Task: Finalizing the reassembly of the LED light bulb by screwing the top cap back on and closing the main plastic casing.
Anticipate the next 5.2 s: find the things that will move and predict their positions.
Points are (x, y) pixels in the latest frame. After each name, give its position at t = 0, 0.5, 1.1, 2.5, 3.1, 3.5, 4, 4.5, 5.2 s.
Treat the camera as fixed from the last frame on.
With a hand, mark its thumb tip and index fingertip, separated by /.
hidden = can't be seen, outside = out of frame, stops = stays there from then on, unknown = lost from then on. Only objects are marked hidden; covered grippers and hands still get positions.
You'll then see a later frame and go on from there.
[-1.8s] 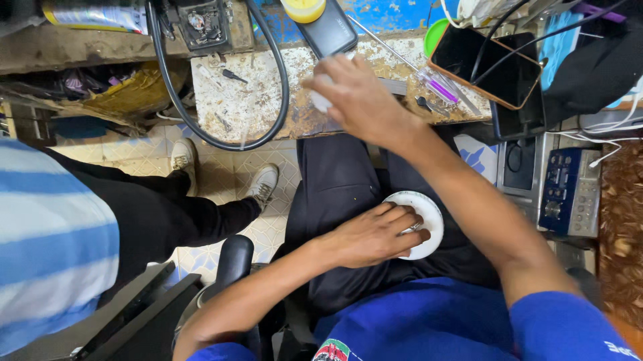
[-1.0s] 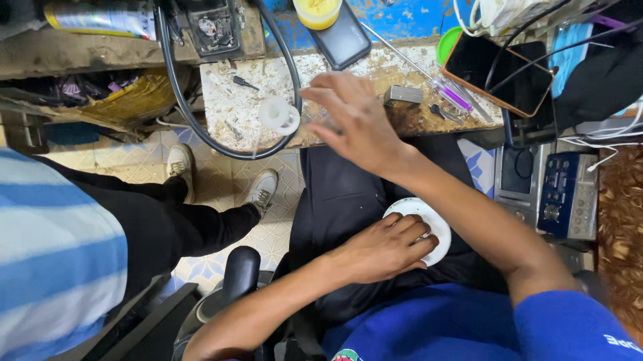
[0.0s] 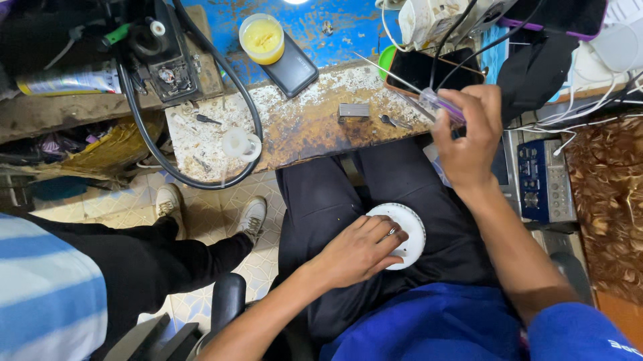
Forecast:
white LED bulb housing: (402, 234) (395, 239) (392, 245) (392, 245) (392, 245) (392, 245) (405, 240) (395, 265) (404, 258)
purple-handled screwdriver: (422, 94) (434, 103) (400, 188) (409, 196) (410, 199) (439, 199) (557, 216) (576, 240) (522, 264)
tiny metal screw: hidden hidden hidden (310, 162) (313, 165) (322, 162) (407, 134) (425, 184) hidden
left hand: (404, 262)/(403, 238) (387, 250)/(385, 206) (297, 165)/(310, 146) (303, 163)/(308, 152) (306, 167)/(309, 155) (303, 172)/(320, 153) (404, 264)/(402, 215) (397, 252)/(403, 228) (400, 237)/(403, 215)
right hand: (443, 108)/(441, 91) (455, 118)/(453, 104) (429, 199)/(423, 182) (435, 208)/(429, 193) (429, 204)/(434, 192) (465, 204)/(466, 198) (601, 232)/(610, 227) (634, 253)/outside (563, 261)/(576, 261)

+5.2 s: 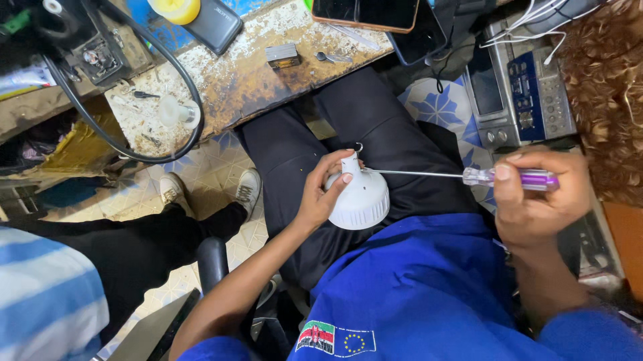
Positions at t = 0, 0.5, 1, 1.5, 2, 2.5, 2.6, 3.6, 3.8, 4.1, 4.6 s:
purple-handled screwdriver: (466, 176) (453, 173) (430, 186) (440, 177) (436, 174) (437, 168) (435, 172) (435, 166) (440, 168) (438, 170) (431, 174)
right hand: (503, 164)/(520, 162) (485, 163)/(501, 159) (443, 203)/(455, 190) (459, 188)/(455, 169) (456, 183)/(455, 160) (460, 173)/(450, 152) (453, 180)/(445, 149) (467, 182)/(458, 156) (462, 170)/(465, 150) (457, 174)/(460, 155) (458, 191)/(450, 165)

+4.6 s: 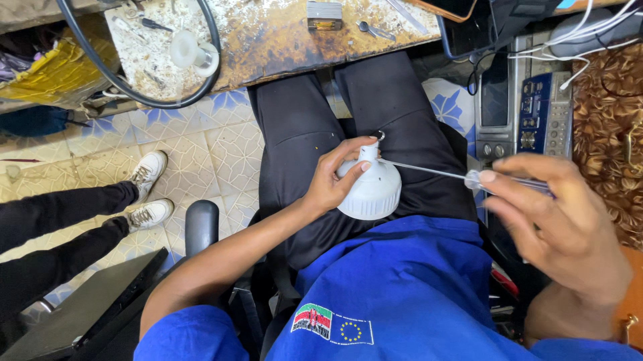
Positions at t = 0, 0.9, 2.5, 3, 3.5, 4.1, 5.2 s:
purple-handled screwdriver: (468, 178) (538, 161) (408, 128) (407, 130) (406, 128) (408, 128) (401, 125)
left hand: (368, 164)/(373, 142) (378, 186)/(388, 163) unknown
right hand: (493, 201)/(493, 173) (608, 131)/(624, 149) (431, 107)/(429, 112) (430, 108)/(429, 113) (430, 107)/(428, 113) (431, 106)/(428, 112) (415, 110)/(415, 108)

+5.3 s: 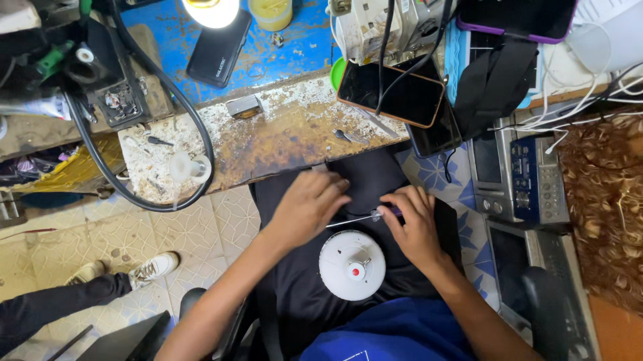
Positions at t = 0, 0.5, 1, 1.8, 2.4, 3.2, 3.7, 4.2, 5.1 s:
green jar lid: (338, 74) (338, 74) (338, 74) (358, 82) (271, 35) outside outside stops
phone in orange case: (391, 93) (384, 92) (420, 100) (421, 106) (419, 108) (421, 107) (421, 108) (419, 111) (433, 113)
left hand: (349, 197)/(345, 187) (356, 221)/(354, 221) (354, 219)/(352, 221) (369, 104)/(338, 61) (263, 51)/(269, 30) outside outside (329, 59)/(323, 61) (360, 83)/(366, 83)
right hand: (380, 207)/(382, 200) (397, 128)/(415, 72) (416, 129)/(447, 82) (408, 142)/(447, 102) (412, 139)/(446, 104) (414, 141)/(444, 106) (414, 142)/(441, 107) (413, 146)/(444, 111) (428, 164)/(439, 143)

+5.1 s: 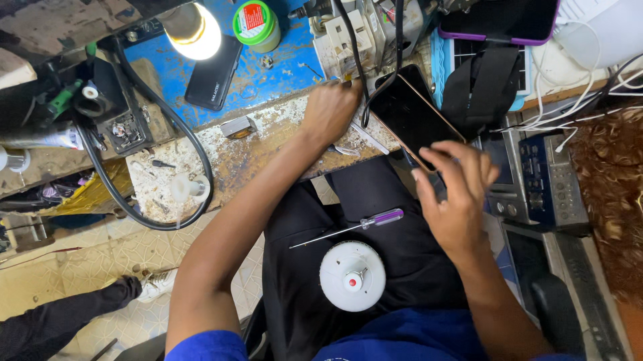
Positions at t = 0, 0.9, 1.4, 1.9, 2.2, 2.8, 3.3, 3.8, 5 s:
white LED bulb housing: (353, 276) (353, 276) (353, 276) (353, 276) (353, 276) (353, 276) (353, 276) (354, 273) (345, 295)
purple-handled screwdriver: (364, 224) (365, 227) (396, 266) (391, 285) (390, 282) (390, 282) (400, 275) (438, 259) (476, 259)
phone in orange case: (414, 120) (369, 180) stops
tiny metal screw: hidden hidden (264, 223) (273, 235) (275, 233) (276, 231) (296, 209) (343, 174) (358, 188)
left hand: (346, 95)/(352, 94) (290, 154)/(288, 159) (255, 223)/(254, 213) (265, 236)/(274, 227) (268, 236)/(275, 227) (270, 234)/(279, 226) (277, 252)/(283, 209) (356, 308)/(333, 263) (325, 302)/(323, 279)
right hand: (409, 172)/(417, 151) (380, 232)/(377, 220) (406, 287)/(412, 263) (401, 311)/(410, 283) (401, 309)/(409, 281) (402, 306)/(408, 283) (412, 297)/(416, 273) (449, 283)/(455, 258) (510, 289)/(521, 268)

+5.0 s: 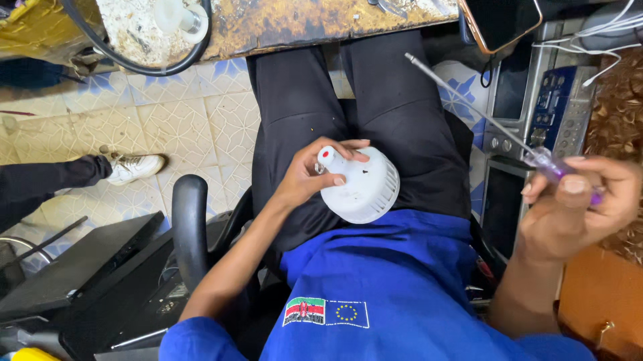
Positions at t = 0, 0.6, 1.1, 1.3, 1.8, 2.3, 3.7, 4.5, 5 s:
white LED bulb housing: (359, 185) (343, 196) (345, 200) (346, 200) (347, 201) stops
purple-handled screwdriver: (530, 153) (482, 191) (480, 197) (476, 197) (470, 196) (463, 213) stops
tiny metal screw: (409, 56) (359, 158) hidden hidden hidden hidden hidden hidden hidden
left hand: (346, 182)/(346, 159) (333, 172)/(336, 147) (341, 176)/(344, 152) (344, 178)/(347, 154) (345, 178)/(350, 156) (354, 181)/(358, 161) stops
right hand: (571, 181)/(576, 168) (529, 200)/(533, 191) (528, 203)/(531, 194) (521, 201)/(524, 194) (515, 200)/(517, 190) (495, 248)/(496, 222) (493, 232)/(511, 204) stops

